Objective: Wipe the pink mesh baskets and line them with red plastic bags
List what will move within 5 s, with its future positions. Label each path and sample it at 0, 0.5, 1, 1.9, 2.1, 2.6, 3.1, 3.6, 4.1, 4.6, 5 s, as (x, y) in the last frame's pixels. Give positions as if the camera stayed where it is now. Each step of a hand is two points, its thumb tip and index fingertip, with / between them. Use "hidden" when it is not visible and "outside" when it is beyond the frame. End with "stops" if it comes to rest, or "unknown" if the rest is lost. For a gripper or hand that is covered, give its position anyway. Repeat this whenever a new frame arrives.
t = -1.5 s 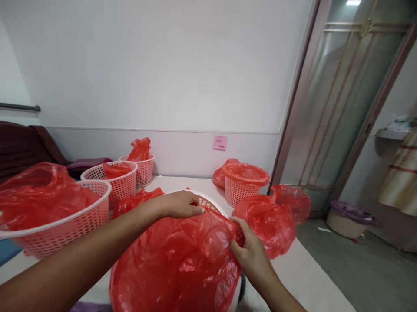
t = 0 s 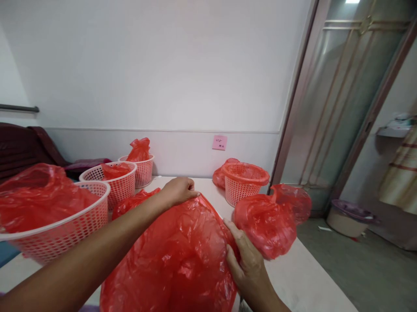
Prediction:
pink mesh basket: (182, 260) (183, 261) (181, 258) (179, 257) (179, 256) (185, 256) (186, 253) (187, 256) (184, 246) stops
red plastic bag: (173, 258) (175, 259) (177, 255) (177, 253) (177, 253) (182, 250) (183, 235) (185, 234) (183, 222) (181, 218) (181, 217)
left hand: (199, 192)/(190, 194) (198, 192)/(188, 194) (186, 188)/(176, 193) (158, 189)/(160, 190) (159, 188)/(161, 190) (159, 200)/(163, 204) (144, 192)/(146, 203) (146, 216)/(151, 218) (150, 216)/(154, 216) (133, 226)/(135, 231) (142, 231)/(142, 228)
right hand: (232, 245)/(227, 220) (232, 247)/(222, 221) (235, 243)/(226, 230) (229, 240)/(224, 229) (229, 240)/(224, 230) (230, 236)/(226, 228) (226, 229)/(223, 225) (226, 227)/(223, 225) (220, 214)/(218, 218) (217, 214)/(218, 214) (220, 215)/(222, 215)

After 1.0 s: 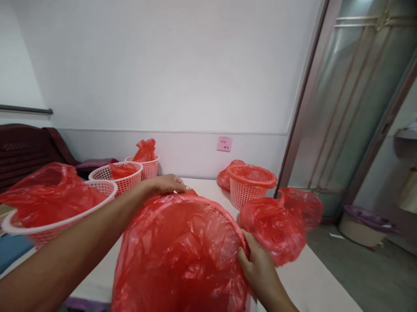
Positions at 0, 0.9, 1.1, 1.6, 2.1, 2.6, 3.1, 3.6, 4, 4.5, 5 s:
pink mesh basket: (186, 260) (184, 258) (184, 258) (190, 258) (191, 255) (192, 258) (188, 248) stops
red plastic bag: (182, 257) (182, 255) (182, 255) (186, 251) (188, 237) (190, 235) (188, 223) (186, 219) (186, 218) (186, 223) (187, 227)
left hand: (191, 189)/(182, 193) (163, 189)/(165, 190) (164, 188)/(166, 190) (164, 201)/(168, 204) (150, 192)/(152, 203) (152, 216)/(157, 218) (155, 216)/(160, 216) (139, 225)/(141, 230) (147, 231)/(148, 227) (147, 248)/(149, 241) (153, 252)/(152, 246)
right hand: (241, 247)/(232, 233) (235, 243)/(230, 232) (235, 243)/(229, 233) (236, 239)/(232, 231) (232, 232)/(228, 228) (232, 230)/(228, 227) (225, 216)/(223, 220) (222, 217)/(223, 217) (225, 217)/(227, 218) (227, 227)/(226, 223) (223, 231)/(222, 231)

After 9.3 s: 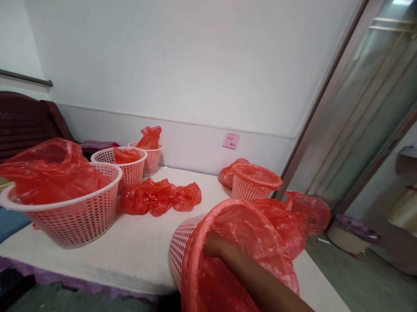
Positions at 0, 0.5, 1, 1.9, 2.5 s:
pink mesh basket: hidden (206, 244) (195, 238) stops
red plastic bag: hidden (208, 241) (196, 217) stops

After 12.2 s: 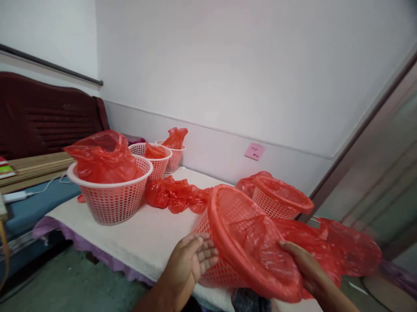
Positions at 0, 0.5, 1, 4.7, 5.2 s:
pink mesh basket: (240, 247) (227, 237) (219, 241) (221, 242) (234, 248)
red plastic bag: (252, 241) (232, 227) (221, 221) (226, 229) (237, 245)
left hand: (204, 235)/(206, 236) (217, 239)/(211, 243) (192, 225)/(192, 229) (191, 211)/(182, 223) (213, 260)/(214, 271)
right hand: (276, 243)/(279, 245) (261, 231)/(262, 232) (267, 251)/(264, 253) (273, 265)/(264, 257) (222, 257)/(222, 256)

